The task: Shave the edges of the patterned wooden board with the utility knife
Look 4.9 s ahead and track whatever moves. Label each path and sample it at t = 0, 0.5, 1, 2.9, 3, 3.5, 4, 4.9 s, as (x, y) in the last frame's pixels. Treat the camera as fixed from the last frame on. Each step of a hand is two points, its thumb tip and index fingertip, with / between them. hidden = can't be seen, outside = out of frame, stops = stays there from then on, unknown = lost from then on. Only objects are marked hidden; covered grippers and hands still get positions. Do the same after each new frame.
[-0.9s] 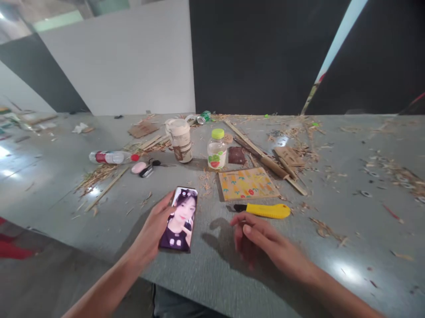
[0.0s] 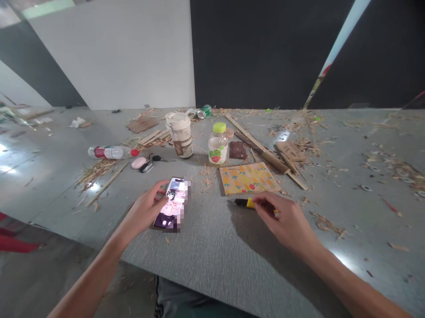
yellow utility knife: (258, 205) (258, 205) (261, 204) (281, 185) (285, 182) (282, 192) (278, 204) (282, 198)
fruit-patterned wooden board: (249, 178) (249, 178) (249, 178) hidden (237, 191) (248, 188) (251, 193) (250, 188)
right hand: (256, 205)/(253, 206) (255, 205)/(252, 205) (262, 204)/(258, 198) (281, 184)/(277, 184) (282, 184)/(277, 183) (281, 195)/(278, 188) (278, 204)/(274, 201) (282, 199)/(283, 199)

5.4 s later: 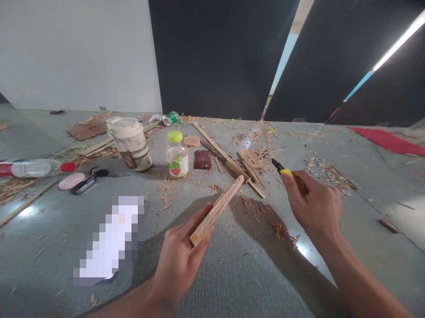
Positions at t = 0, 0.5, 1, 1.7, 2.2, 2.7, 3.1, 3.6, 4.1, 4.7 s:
yellow utility knife: (288, 175) (242, 217) (291, 175) (249, 206) (250, 204) (250, 203) (258, 192) (258, 193) (270, 188) (237, 232)
fruit-patterned wooden board: (217, 210) (215, 206) (214, 208) (217, 201) (218, 199) (218, 197) (217, 203) (218, 203) (216, 207) (219, 208)
left hand: (210, 227)/(212, 206) (209, 222)/(213, 204) (208, 225)/(210, 204) (211, 221)/(214, 199) (212, 218)/(215, 198) (211, 219)/(214, 196) (210, 223)/(215, 199) (206, 227)/(214, 198) (210, 225)/(212, 201) (217, 229)/(219, 200)
right hand: (281, 177)/(284, 185) (240, 222)/(238, 218) (281, 178)/(286, 187) (246, 213)/(248, 208) (247, 208)/(251, 206) (248, 207)/(254, 204) (253, 196)/(262, 198) (253, 196)/(261, 195) (267, 191)/(272, 198) (234, 239)/(236, 237)

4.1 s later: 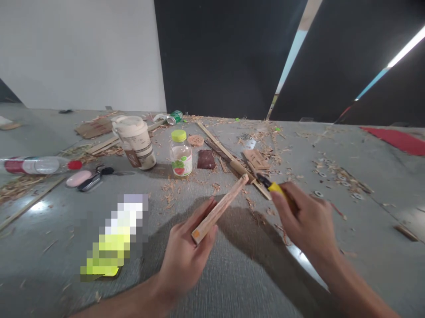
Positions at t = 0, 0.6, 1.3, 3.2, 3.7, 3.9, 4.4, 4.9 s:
yellow utility knife: (277, 190) (242, 235) (247, 227) hidden (275, 194) (281, 195) (277, 204) (280, 211)
fruit-patterned wooden board: (220, 208) (223, 209) (226, 206) (225, 213) (218, 214) (229, 220) (227, 230) (228, 232)
left hand: (214, 227)/(215, 202) (220, 231)/(223, 201) (220, 228)/(223, 200) (216, 237)/(222, 213) (212, 236)/(218, 218) (210, 245)/(219, 225) (182, 266)/(198, 235) (108, 251)/(147, 200)
right hand: (273, 193)/(278, 201) (238, 242)/(240, 240) (245, 233)/(246, 224) unknown

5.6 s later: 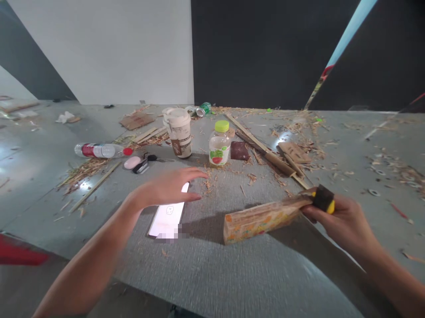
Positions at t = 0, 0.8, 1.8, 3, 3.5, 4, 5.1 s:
yellow utility knife: (329, 204) (316, 191) (304, 193) (287, 219) (287, 220) (291, 211) (293, 216)
fruit-patterned wooden board: (267, 219) (264, 216) (247, 205) (236, 200) (237, 202) (236, 202) (239, 205)
left hand: (203, 199)/(210, 179) (246, 245)/(250, 207) (230, 239)/(239, 201) (222, 224)/(234, 198) (221, 226)/(236, 200) stops
right hand: (298, 207)/(307, 212) (290, 189)/(286, 180) (300, 197)/(310, 202) (279, 222)/(290, 222) (280, 225)/(289, 221) (283, 214)/(294, 213) (286, 219)/(289, 218)

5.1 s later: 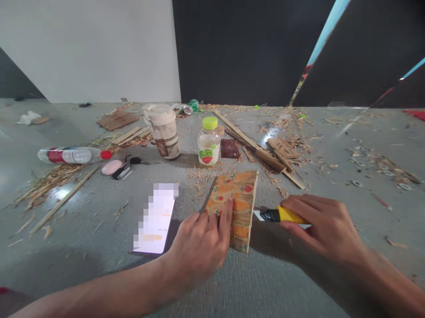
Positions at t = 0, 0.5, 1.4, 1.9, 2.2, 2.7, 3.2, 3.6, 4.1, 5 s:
left hand: (215, 234)/(228, 201) (216, 266)/(220, 222) (199, 273)/(204, 232) (157, 202)/(151, 184) (164, 205)/(159, 175) (163, 220)/(160, 177) (163, 215)/(160, 179) (162, 221)/(159, 178) (163, 219)/(160, 180) (155, 232)/(157, 181)

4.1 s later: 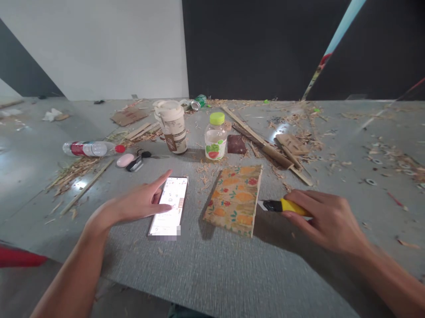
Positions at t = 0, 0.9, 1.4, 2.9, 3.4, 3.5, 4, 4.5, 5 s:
left hand: (172, 207)/(169, 172) (166, 219)/(166, 173) (165, 199)/(166, 171) (163, 197)/(166, 171) (169, 189)/(167, 168) (166, 184)/(166, 166) (160, 192)/(165, 183) (160, 218)/(163, 182) (158, 209)/(164, 183)

